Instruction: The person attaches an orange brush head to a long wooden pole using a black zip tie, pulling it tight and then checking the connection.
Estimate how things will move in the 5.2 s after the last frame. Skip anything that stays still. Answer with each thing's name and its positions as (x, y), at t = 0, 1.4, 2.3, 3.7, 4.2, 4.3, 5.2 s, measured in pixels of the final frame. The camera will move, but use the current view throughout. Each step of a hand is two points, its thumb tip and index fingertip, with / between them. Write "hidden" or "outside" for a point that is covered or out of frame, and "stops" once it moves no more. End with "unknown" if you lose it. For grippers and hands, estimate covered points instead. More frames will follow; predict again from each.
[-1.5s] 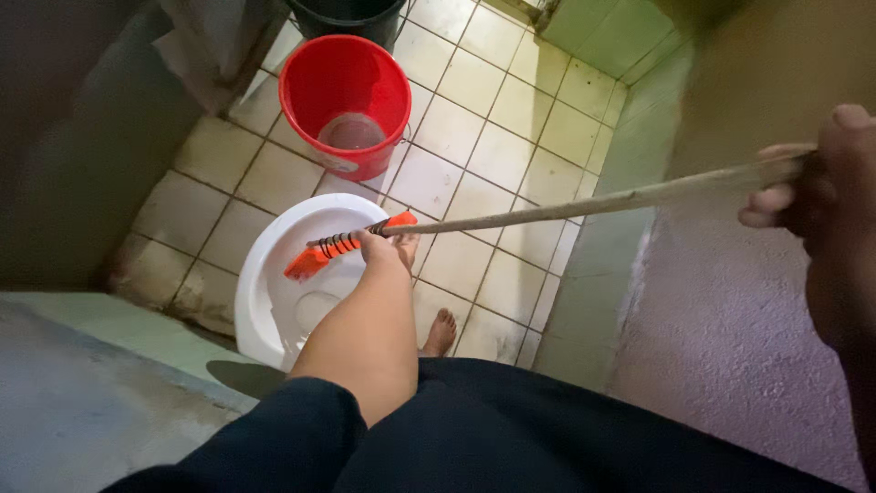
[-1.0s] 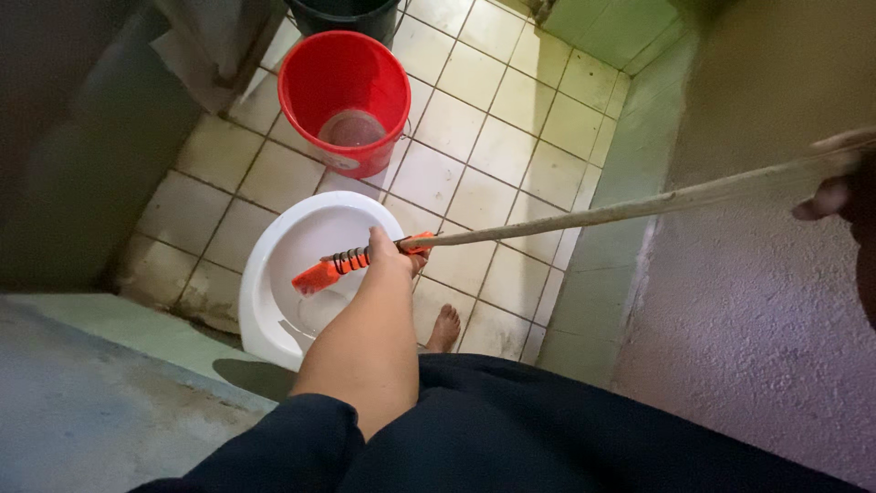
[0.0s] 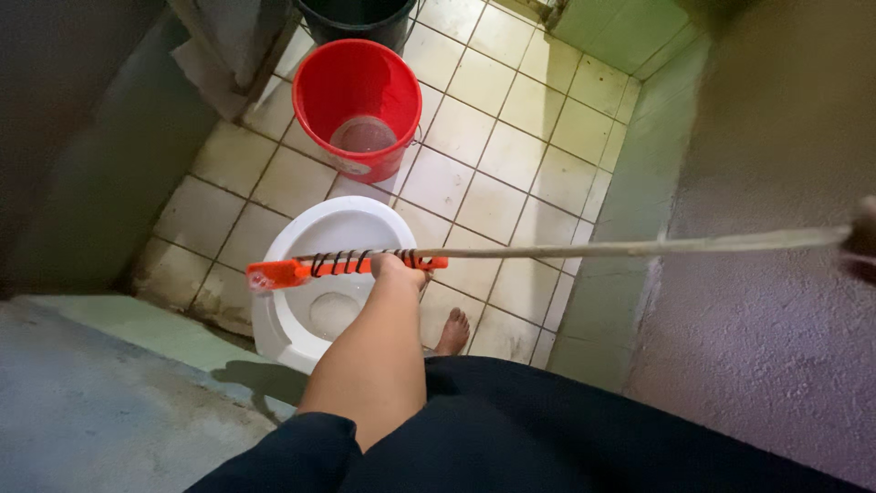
orange brush tied to a long wooden pole: (375, 260) (410, 236) (389, 246) (409, 261) (412, 266) (413, 265) (394, 256)
left hand: (390, 255)/(398, 253) (401, 245)/(433, 253) (359, 226)/(366, 226) (375, 239)/(397, 244) (388, 244)/(407, 249) (390, 244)/(408, 249) (366, 273)/(368, 267)
right hand: (822, 235)/(810, 224) (539, 350)/(535, 325) (555, 345)/(547, 317) (464, 296)/(476, 267) (453, 310)/(459, 265) (450, 309)/(456, 263) (437, 286)/(453, 273)

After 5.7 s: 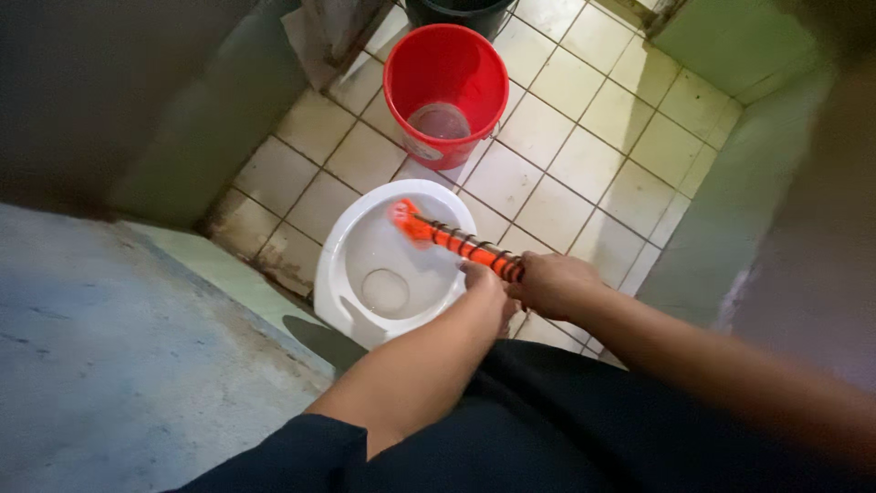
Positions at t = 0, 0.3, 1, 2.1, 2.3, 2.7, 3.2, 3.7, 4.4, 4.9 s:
orange brush tied to a long wooden pole: (479, 252) (476, 254) (464, 247) (452, 228) (446, 224) (442, 219) (438, 236) (447, 238) (436, 247) (460, 240)
left hand: (483, 260)/(500, 262) (513, 251)/(527, 260) (489, 249)/(505, 255) (476, 231)/(489, 235) (466, 222)/(478, 224) (457, 217)/(476, 223) (474, 235)/(475, 242) (494, 242)/(495, 242) (485, 253)/(497, 263) (493, 258)/(496, 268)
right hand: (504, 291)/(529, 279) (513, 292)/(531, 277) (501, 282)/(511, 270) (504, 291)/(521, 268) (566, 296)/(570, 282) (566, 273)/(564, 278) (559, 318)/(560, 319) (523, 287)/(521, 270) (477, 278)/(488, 272) (489, 281)/(483, 263)

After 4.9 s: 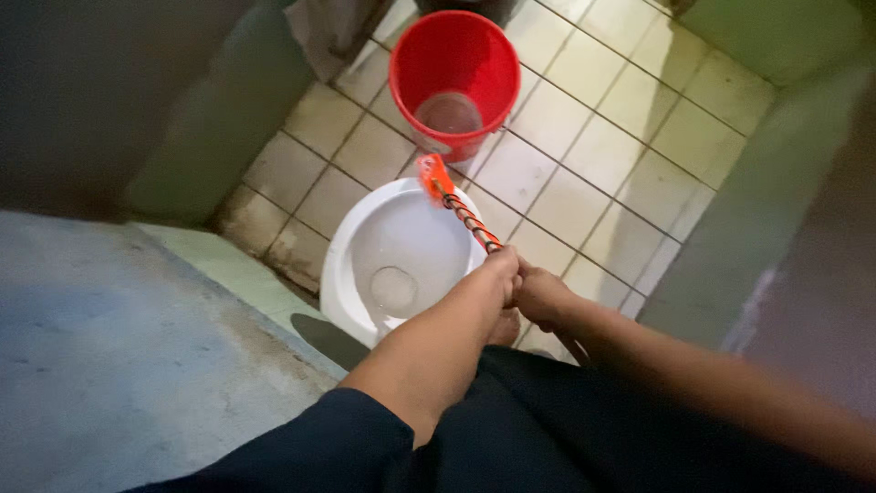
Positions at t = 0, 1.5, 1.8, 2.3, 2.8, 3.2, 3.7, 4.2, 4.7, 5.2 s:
orange brush tied to a long wooden pole: (479, 231) (435, 251) (470, 231) (468, 241) (457, 241) (409, 289) (413, 270) (429, 248) (427, 283) (403, 280)
left hand: (514, 249)/(518, 259) (476, 263)/(485, 266) (504, 253)/(511, 259) (508, 264)/(517, 272) (500, 257)/(509, 268) (464, 273)/(475, 283) (461, 264)/(474, 275) (456, 288)/(467, 296) (465, 267)/(476, 275) (453, 271)/(477, 268)
right hand: (506, 276)/(501, 256) (455, 295)/(459, 269) (491, 283)/(491, 273) (495, 299)/(495, 290) (487, 298)/(494, 292) (463, 343)/(455, 326) (450, 332)/(449, 311) (468, 304)/(468, 283) (468, 335)/(472, 315) (455, 350)/(443, 310)

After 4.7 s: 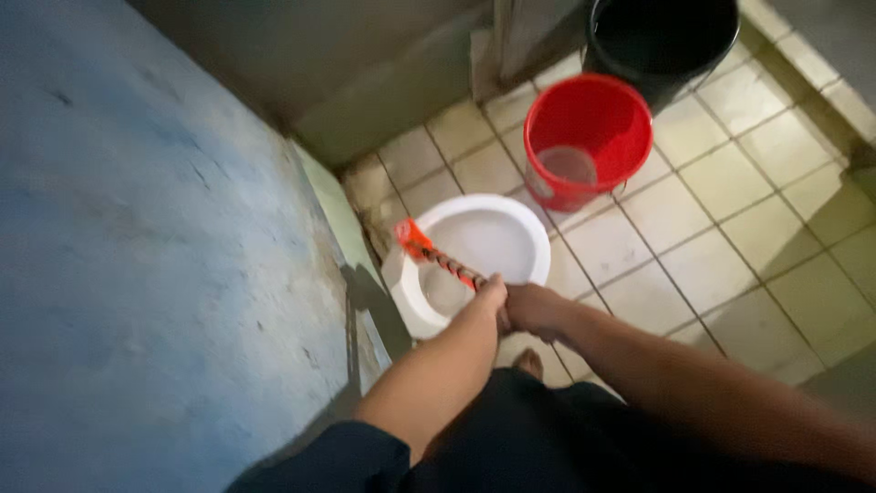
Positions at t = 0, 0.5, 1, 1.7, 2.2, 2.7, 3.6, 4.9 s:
orange brush tied to a long wooden pole: (463, 273) (445, 260) (441, 272) (433, 289) (435, 285) (441, 276) (466, 241) (555, 300)
left hand: (499, 273)/(506, 286) (490, 269)/(512, 274) (481, 284)/(501, 288) (484, 290)/(502, 293) (484, 290)/(501, 294) (487, 285)/(503, 289) (503, 256)/(518, 259) (607, 329)/(621, 336)
right hand: (491, 321)/(499, 308) (476, 332)/(474, 295) (480, 315)/(467, 309) (471, 344)/(471, 317) (474, 341)/(472, 311) (476, 345)/(476, 301) (482, 319)/(492, 280) (591, 368)/(599, 353)

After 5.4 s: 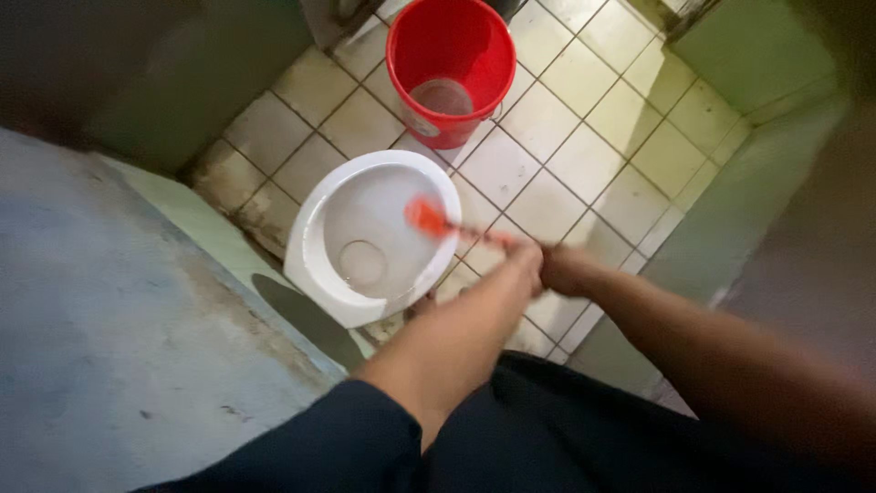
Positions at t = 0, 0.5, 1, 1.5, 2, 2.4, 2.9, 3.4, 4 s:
orange brush tied to a long wooden pole: (490, 238) (458, 215) (472, 242) (501, 221) (501, 220) (472, 203) (462, 210) (460, 199) (443, 207)
left hand: (534, 241)/(547, 243) (504, 221)/(518, 224) (514, 250)/(527, 255) (548, 256)/(561, 264) (535, 254)/(547, 261) (511, 231)/(522, 236) (491, 235)/(501, 244) (487, 225)/(495, 235) (475, 231)/(482, 241)
right hand: (528, 277)/(530, 254) (498, 240)/(494, 222) (506, 273)/(506, 251) (539, 273)/(537, 256) (533, 264)/(535, 255) (499, 247)/(503, 231) (484, 245)/(484, 238) (488, 238)/(485, 228) (475, 239)/(470, 234)

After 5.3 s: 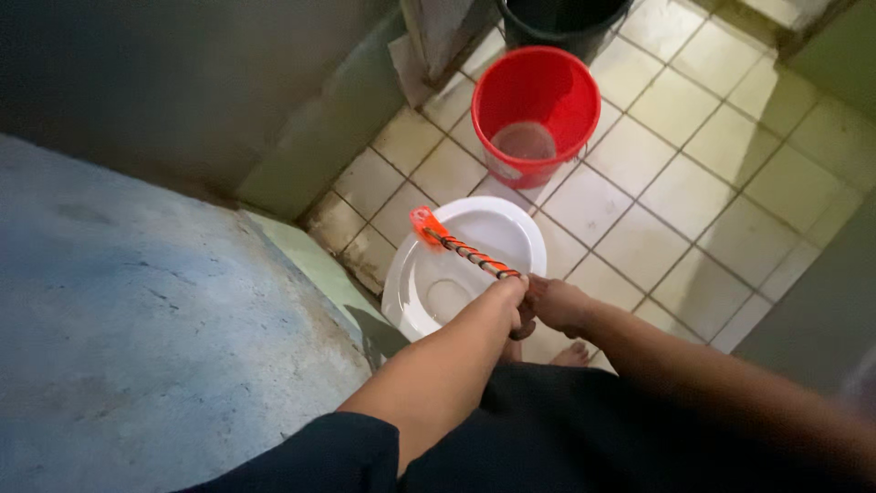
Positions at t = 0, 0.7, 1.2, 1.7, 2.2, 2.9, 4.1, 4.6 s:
orange brush tied to a long wooden pole: (483, 262) (474, 263) (489, 150) (489, 100) (498, 80) (482, 95) (499, 108) (532, 139)
left hand: (526, 277)/(534, 288) (522, 270)/(530, 283) (506, 164)/(540, 180) (476, 106)/(522, 117) (475, 77)/(530, 96) (469, 80)/(514, 107) (544, 111)/(586, 130) (483, 141)/(503, 161)
right hand: (523, 289)/(517, 287) (514, 287)/(513, 290) (547, 198)/(533, 176) (550, 233)/(570, 166) (591, 203)/(600, 157) (582, 213)/(581, 171) (569, 183)/(564, 139) (584, 200)/(565, 178)

